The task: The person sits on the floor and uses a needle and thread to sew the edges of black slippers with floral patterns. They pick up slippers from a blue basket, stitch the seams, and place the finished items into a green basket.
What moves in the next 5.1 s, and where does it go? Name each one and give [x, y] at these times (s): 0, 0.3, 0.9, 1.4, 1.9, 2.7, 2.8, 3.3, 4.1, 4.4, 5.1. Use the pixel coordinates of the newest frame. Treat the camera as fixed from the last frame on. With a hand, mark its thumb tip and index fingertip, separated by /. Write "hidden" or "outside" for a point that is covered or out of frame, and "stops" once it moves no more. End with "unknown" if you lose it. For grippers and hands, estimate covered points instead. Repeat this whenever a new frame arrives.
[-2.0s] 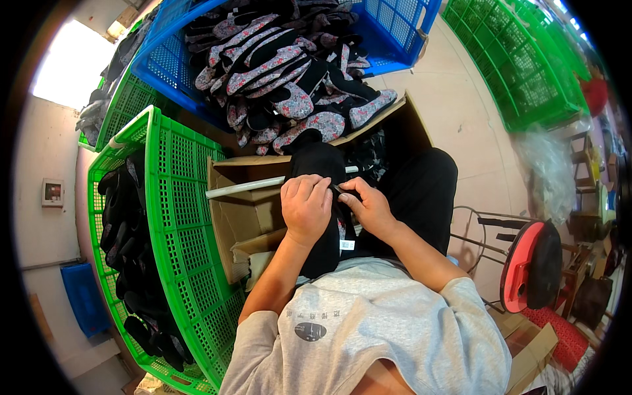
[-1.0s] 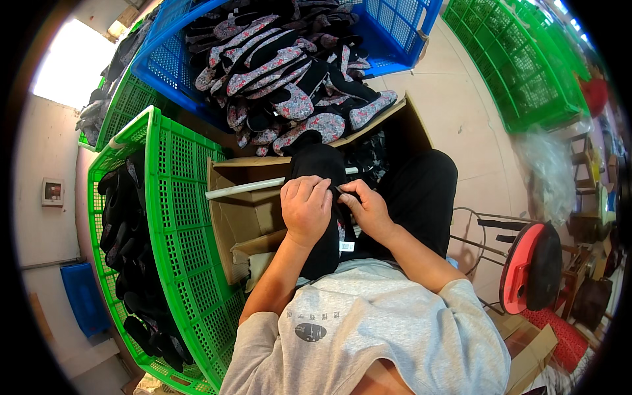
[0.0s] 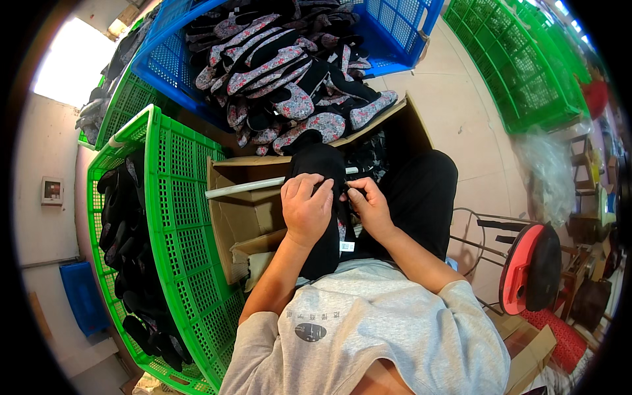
black and floral slipper: [322, 232] [324, 230] [318, 220] [317, 219] [318, 219] [318, 219] [318, 219] [307, 217] [296, 199] [304, 202] [303, 199]
small dark scissors: [353, 193] [360, 188] [366, 200] [366, 200] [367, 201] [367, 200] [367, 200] [362, 204] [365, 207] [370, 201] [372, 184]
left hand: [328, 192]/[331, 184] [326, 195]/[332, 196] [284, 192]/[286, 189] [289, 199]/[289, 195] [290, 202]/[291, 197] [292, 204]/[294, 200] [292, 205]/[295, 201] [285, 206]/[284, 205] [296, 204]/[296, 202] [317, 208]/[314, 204] [326, 208]/[318, 206]
right hand: [350, 191]/[347, 186] [365, 183]/[363, 178] [349, 207]/[351, 195] [349, 208]/[351, 197] [349, 208]/[351, 197] [350, 209]/[351, 198] [350, 209]/[351, 198] [349, 210]/[349, 199] [349, 218]/[346, 201] [355, 213]/[351, 195] [377, 182]/[367, 175]

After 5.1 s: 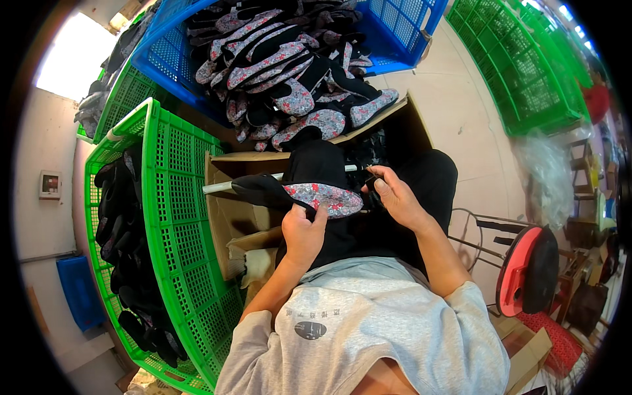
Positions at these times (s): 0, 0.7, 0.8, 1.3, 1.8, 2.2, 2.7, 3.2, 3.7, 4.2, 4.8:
black and floral slipper: [301, 196] [301, 194] [301, 194] [301, 194] [302, 194] [303, 193] [289, 182] [239, 178] [237, 179] [259, 175] [387, 180]
small dark scissors: [371, 182] [361, 188] [361, 188] [359, 187] [361, 185] [370, 186] [382, 172] [377, 190] [372, 198] [374, 191] [417, 187]
left hand: [324, 205]/[316, 203] [328, 203]/[318, 203] [328, 203]/[318, 203] [327, 204]/[318, 201] [330, 203]/[319, 205] [330, 202]/[319, 205] [274, 183]/[278, 175] [223, 184]/[227, 172] [222, 186]/[227, 174] [283, 182]/[272, 173] [372, 170]/[377, 161]
right hand: [376, 180]/[367, 173] [359, 200]/[357, 179] [359, 200]/[357, 179] [357, 199]/[354, 181] [360, 193]/[356, 179] [358, 197]/[359, 181] [380, 176]/[377, 179] [369, 193]/[368, 190] [365, 198]/[363, 193] [369, 199]/[366, 178] [401, 193]/[406, 171]

